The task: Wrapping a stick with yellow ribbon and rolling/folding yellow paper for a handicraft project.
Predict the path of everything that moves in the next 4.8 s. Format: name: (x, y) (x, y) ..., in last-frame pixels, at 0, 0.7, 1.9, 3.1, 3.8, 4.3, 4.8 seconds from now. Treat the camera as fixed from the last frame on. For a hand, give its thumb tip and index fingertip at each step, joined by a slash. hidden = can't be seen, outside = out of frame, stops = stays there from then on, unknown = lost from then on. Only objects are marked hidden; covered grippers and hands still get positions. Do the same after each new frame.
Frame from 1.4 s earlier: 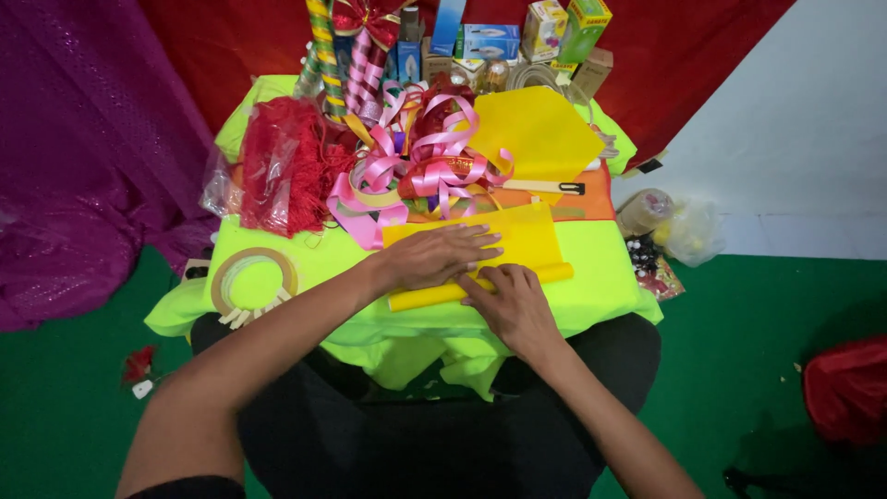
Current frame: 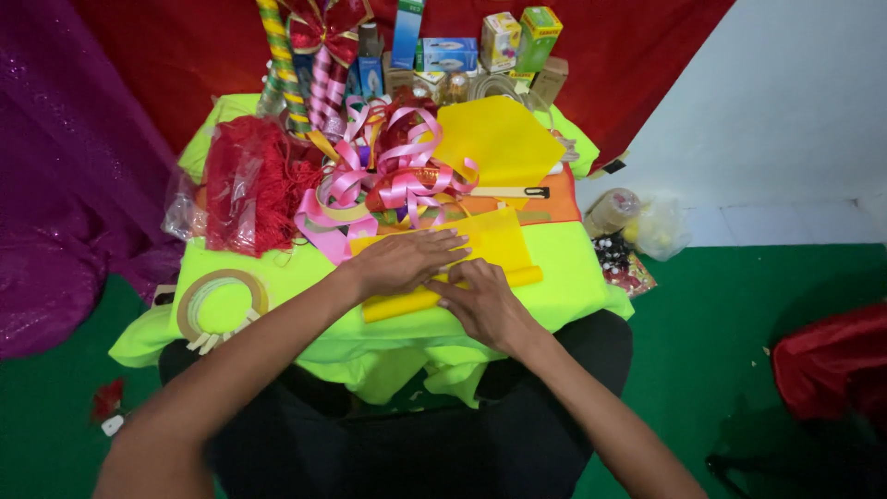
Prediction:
yellow paper sheet roll: (446, 272) (440, 271) (443, 256) (435, 282) (435, 270) (435, 276) (425, 288)
left hand: (439, 268)/(471, 253) (441, 330)/(436, 288) (442, 284)/(430, 251) (423, 308)/(422, 286) (427, 278)/(412, 251) (434, 308)/(413, 268) (418, 322)/(426, 299)
right hand: (442, 301)/(429, 286) (440, 295)/(424, 282) (451, 280)/(445, 268) (435, 303)/(430, 280) (430, 274)/(424, 247) (441, 293)/(430, 276) (432, 308)/(420, 287)

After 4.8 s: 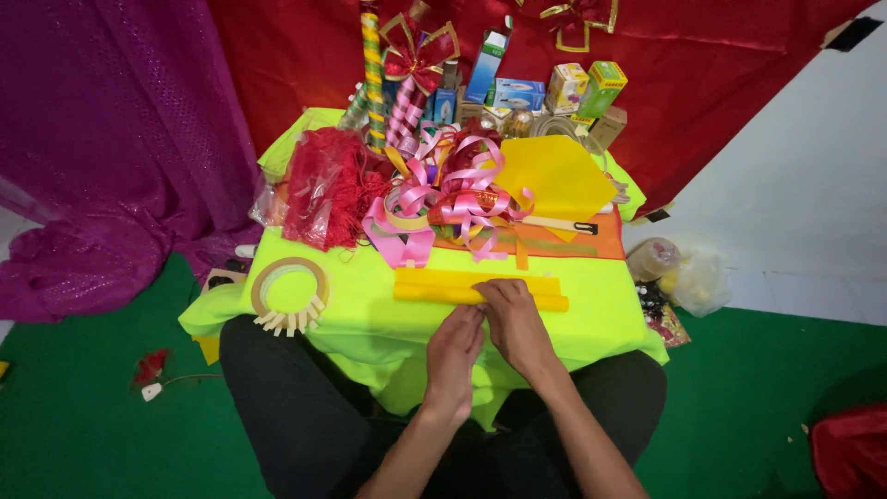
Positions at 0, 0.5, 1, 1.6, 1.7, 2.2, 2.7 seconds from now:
yellow paper sheet roll: (480, 290) (477, 293) (472, 291) (459, 296) (456, 297) stops
left hand: (471, 319)/(477, 301) (468, 322)/(469, 305) (461, 318)/(464, 298) (451, 309)/(458, 308) (447, 308)/(452, 313) (443, 304)/(447, 299) (443, 303)/(447, 300)
right hand: (483, 309)/(475, 288) (480, 318)/(474, 289) (470, 322)/(468, 288) (466, 326)/(460, 294) (464, 328)/(468, 296) (508, 341)/(503, 324) (517, 337)/(513, 318)

